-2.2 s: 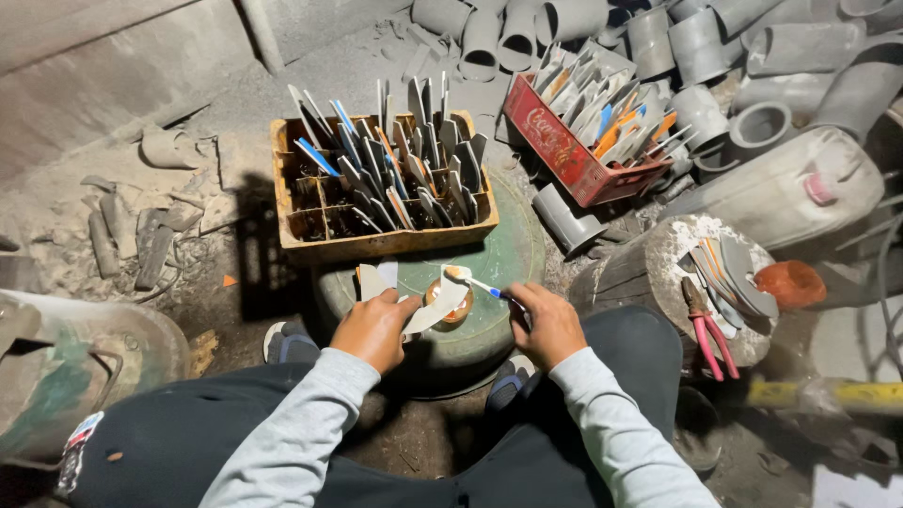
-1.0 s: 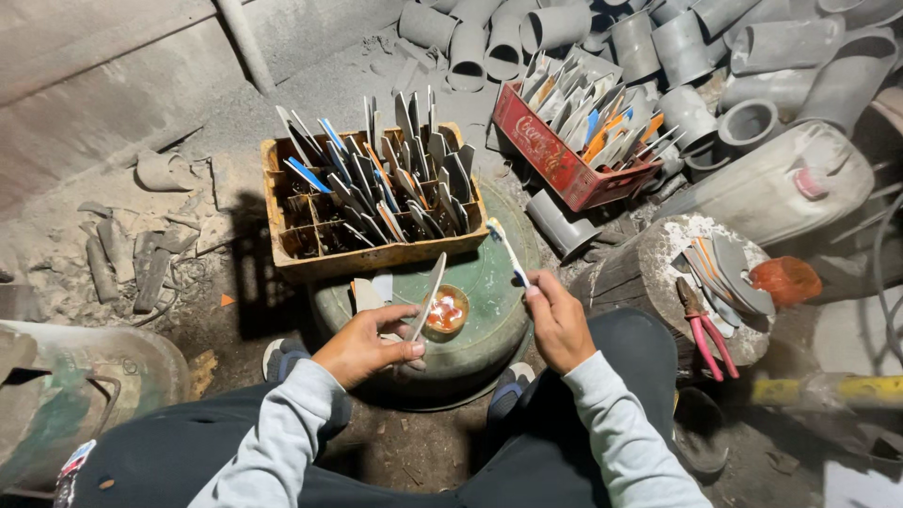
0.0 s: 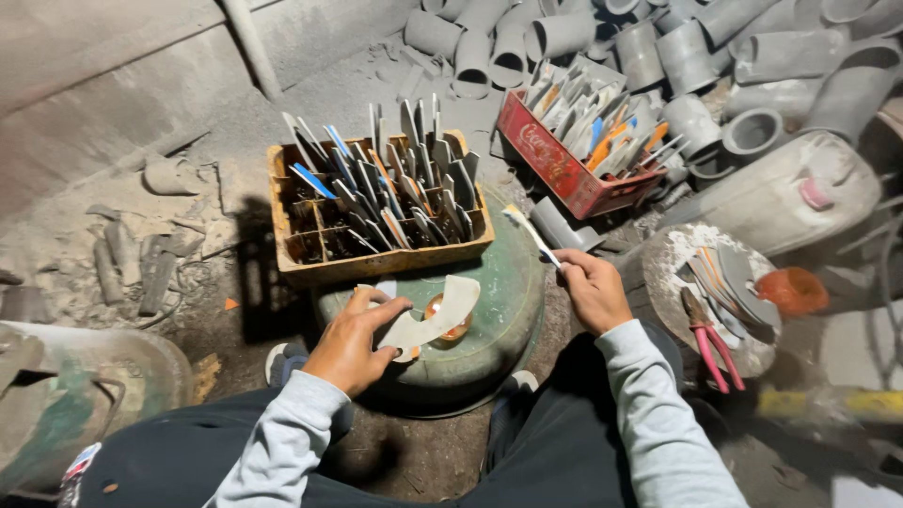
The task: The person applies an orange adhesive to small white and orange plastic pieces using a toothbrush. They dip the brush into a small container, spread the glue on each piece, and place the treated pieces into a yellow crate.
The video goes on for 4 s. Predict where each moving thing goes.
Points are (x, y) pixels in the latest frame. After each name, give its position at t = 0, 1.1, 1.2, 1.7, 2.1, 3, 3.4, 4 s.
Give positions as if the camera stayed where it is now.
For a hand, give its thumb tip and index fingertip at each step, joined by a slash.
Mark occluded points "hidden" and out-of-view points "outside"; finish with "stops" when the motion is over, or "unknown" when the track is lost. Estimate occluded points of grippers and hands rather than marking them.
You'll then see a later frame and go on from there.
blue and white toothbrush: (538, 241) (500, 277) (497, 277) (494, 272) (485, 284) (478, 317) (489, 317) (495, 289)
curved white plastic piece: (439, 320) hidden hidden (286, 133) (289, 130) hidden hidden hidden
curved white plastic piece: (385, 311) (385, 311) (385, 311) (385, 311) (385, 311) (385, 311) (410, 335) (426, 309)
left hand: (393, 350)/(405, 303) (309, 167)/(311, 152) (310, 171)/(311, 152) (311, 178)/(308, 161) (312, 158)/(314, 156) (371, 326)/(390, 313) (369, 325)/(388, 320) (385, 323)/(402, 323)
right hand: (564, 267)/(552, 259) (524, 289)/(521, 291) (521, 289)/(518, 291) (516, 284)/(514, 287) (507, 296)/(508, 299) (492, 322)/(491, 309) (507, 323)/(505, 308) (514, 303)/(510, 293)

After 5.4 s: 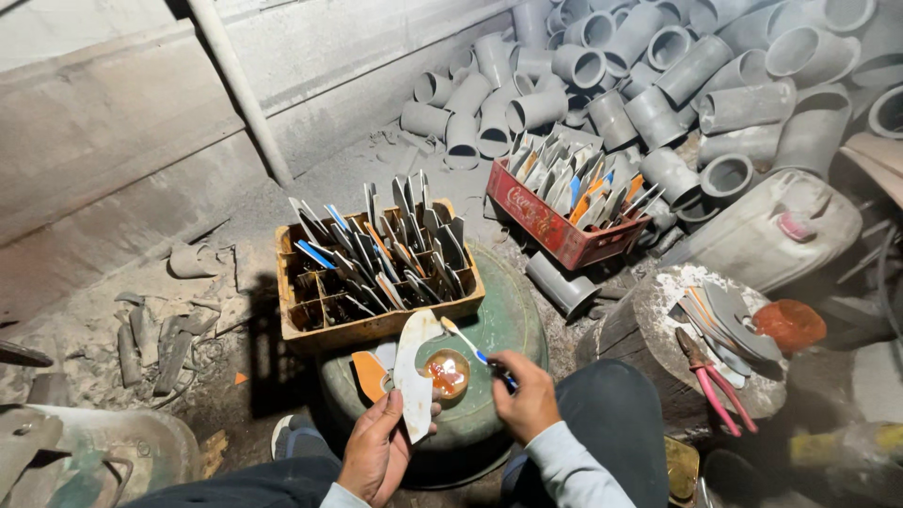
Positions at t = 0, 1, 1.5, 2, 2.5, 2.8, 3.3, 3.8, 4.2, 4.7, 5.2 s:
blue and white toothbrush: (477, 353) (445, 384) (457, 377) (476, 379) (466, 354) (462, 362) (469, 350) (470, 353) (458, 364) (469, 387) (448, 383)
curved white plastic piece: (411, 373) (407, 368) (384, 363) (375, 359) (399, 367) (401, 372) (404, 370) (398, 360) (402, 368) (404, 374) (396, 367)
left hand: (393, 391)/(421, 383) (393, 389)/(420, 387) (378, 387)/(401, 376) (376, 391)/(397, 372) (385, 387)/(415, 388) (390, 391)/(419, 392) (396, 395)/(424, 388) (391, 393)/(415, 379) (389, 390)/(419, 389) (391, 391)/(423, 392) (382, 390)/(412, 388)
right hand: (496, 380)/(491, 359) (483, 388)/(465, 371) (478, 385)/(460, 376) (500, 379)/(498, 375) (487, 383)/(474, 364) (489, 382)/(474, 365) (490, 375)/(481, 357) (489, 378)/(484, 361) (488, 382)/(477, 366) (491, 394)/(480, 382) (499, 408)/(475, 388)

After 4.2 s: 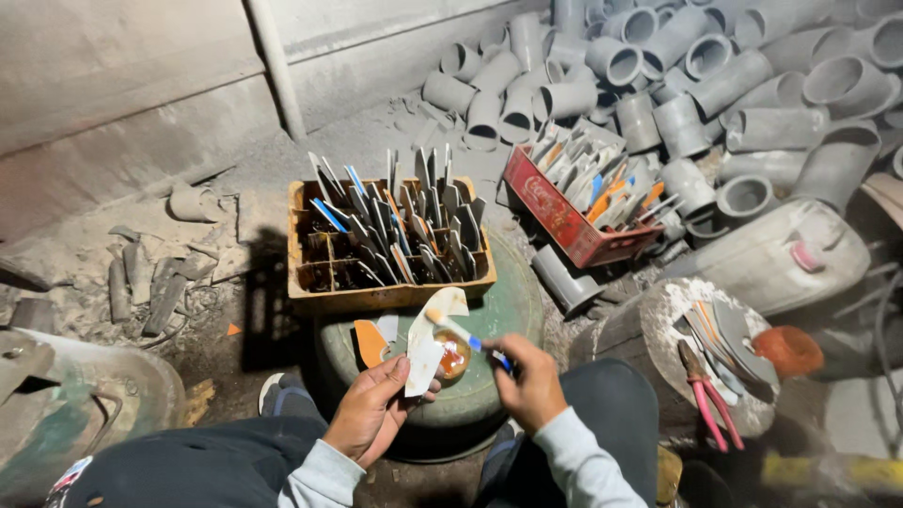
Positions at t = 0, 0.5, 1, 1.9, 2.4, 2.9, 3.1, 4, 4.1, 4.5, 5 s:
blue and white toothbrush: (473, 341) (482, 365) (462, 359) (515, 325) (481, 338) (483, 317) (474, 327) (480, 369) (482, 370) (481, 364) (480, 356)
curved white plastic piece: (423, 339) (427, 344) (421, 336) (432, 345) (405, 348) (447, 370) (415, 353) (415, 345) (415, 344) (415, 343) (419, 353)
left hand: (401, 359)/(429, 361) (404, 360)/(433, 365) (394, 358)/(423, 360) (412, 375)/(436, 370) (440, 392)/(435, 344) (400, 400)/(422, 358) (374, 384)/(390, 353) (379, 382)/(388, 348) (380, 383)/(387, 349) (379, 382)/(386, 349) (387, 386)/(393, 361)
right hand: (501, 363)/(492, 346) (503, 374)/(494, 361) (510, 389)/(490, 367) (535, 347)/(531, 331) (473, 374)/(464, 385) (491, 347)/(497, 364) (492, 345)/(492, 339) (506, 386)/(507, 373) (508, 387)/(509, 375) (512, 387)/(503, 376) (500, 373)/(495, 359)

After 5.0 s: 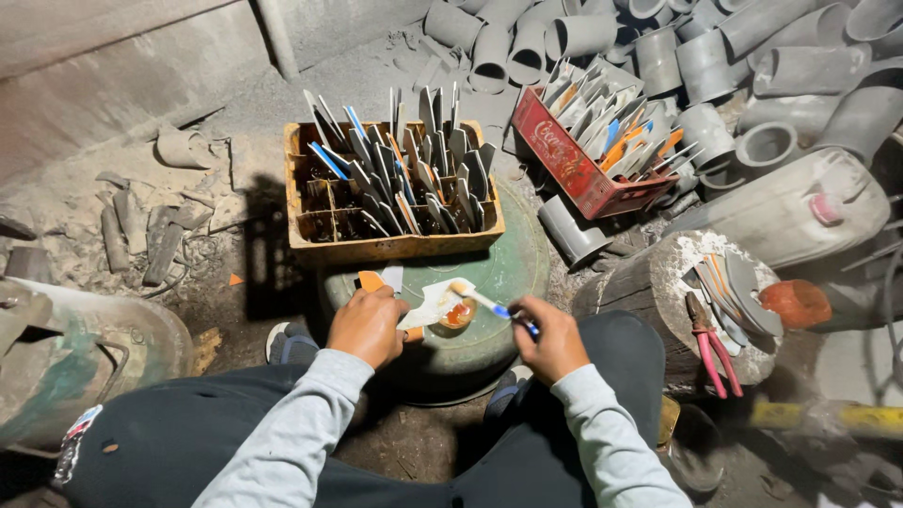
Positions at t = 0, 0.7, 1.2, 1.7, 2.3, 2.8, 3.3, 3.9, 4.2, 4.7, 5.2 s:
blue and white toothbrush: (495, 308) (514, 289) (485, 304) (498, 286) (506, 282) (495, 295) (498, 226) (380, 106) (301, 118) (317, 163) (326, 115)
curved white plastic piece: (432, 303) (434, 297) (441, 298) (437, 286) (440, 290) (429, 277) (401, 232) (373, 185) (328, 167) (330, 178) (331, 188)
left hand: (399, 335)/(405, 311) (413, 334)/(412, 308) (417, 334)/(413, 314) (419, 329)/(415, 303) (412, 332)/(416, 306) (404, 320)/(407, 283) (406, 294)/(387, 263) (376, 260)/(285, 188) (277, 208)/(225, 188) (280, 202)/(236, 186) (363, 273)/(350, 265)
right hand: (515, 326)/(510, 311) (535, 309)/(535, 291) (502, 327)/(497, 307) (521, 306)/(517, 292) (528, 301)/(524, 283) (517, 312)/(513, 302) (489, 257)/(478, 253) (382, 160)/(386, 161) (325, 159)/(318, 146) (343, 194)/(339, 168) (340, 156)/(359, 141)

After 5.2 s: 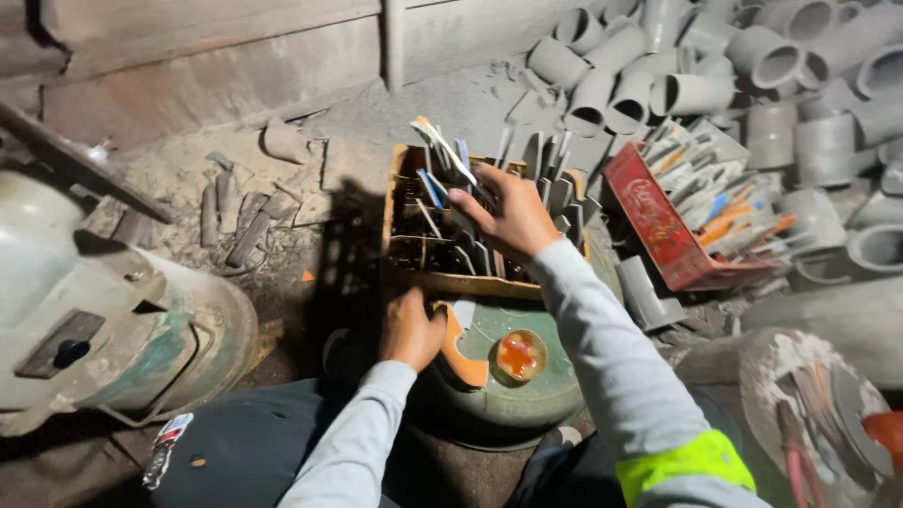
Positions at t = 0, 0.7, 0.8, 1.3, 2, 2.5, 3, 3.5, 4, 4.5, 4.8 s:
blue and white toothbrush: (451, 155) (536, 356) (536, 358) (553, 367) (560, 388) (565, 372) (557, 399) (612, 357) (585, 364) (592, 349) (573, 372)
curved orange plastic piece: (454, 353) (438, 324) (437, 323) (442, 326) (459, 327) (482, 352) (493, 367) (511, 380) (506, 379) (512, 372) (503, 367)
left hand: (443, 308)/(431, 296) (441, 340)/(426, 323) (441, 340)/(428, 326) (441, 332)/(444, 325) (446, 322)/(462, 321) (460, 337)/(476, 341) (468, 355)/(486, 354) (475, 372)/(498, 372) (473, 368)/(493, 370) (476, 365)/(490, 379) (469, 359)/(487, 360)
right hand: (457, 197)/(475, 184) (555, 382)/(557, 363) (555, 376)/(551, 357) (567, 387)/(575, 376) (577, 419)/(585, 403) (587, 402)/(585, 387) (583, 415)/(572, 398) (629, 381)/(629, 367) (598, 390)/(595, 373) (601, 374)/(604, 363) (592, 399)/(590, 382)

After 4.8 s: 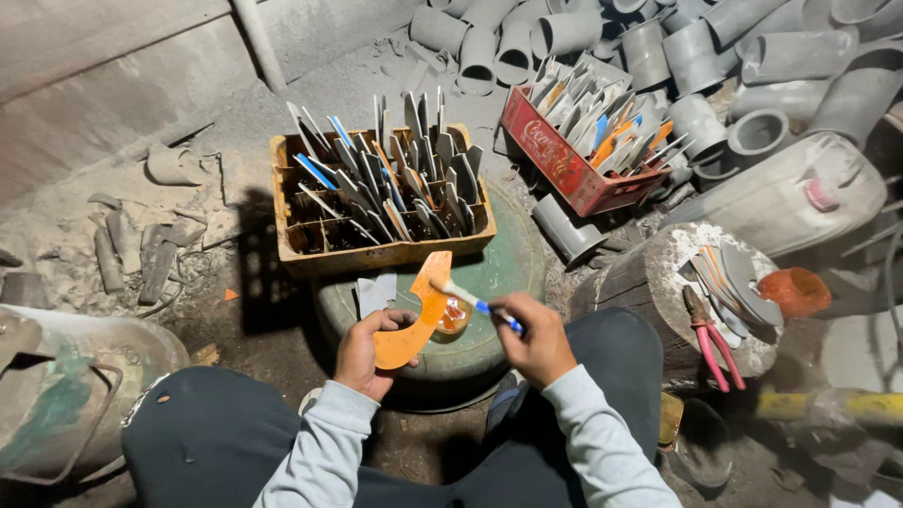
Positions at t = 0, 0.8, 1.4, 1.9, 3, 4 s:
blue and white toothbrush: (477, 303) (477, 311) (456, 349) (516, 304) (466, 315) (489, 295)
curved orange plastic piece: (423, 320) (434, 333) (415, 313) (431, 302) (405, 297) (438, 316)
left hand: (387, 320)/(405, 317) (397, 327)/(416, 329) (383, 320)/(398, 315) (427, 318)/(441, 295) (406, 337)/(401, 310) (418, 321)/(449, 316)
right hand: (499, 323)/(493, 308) (500, 321)/(493, 307) (486, 364)/(474, 347) (512, 332)/(490, 337) (487, 328)/(483, 307) (506, 320)/(503, 306)

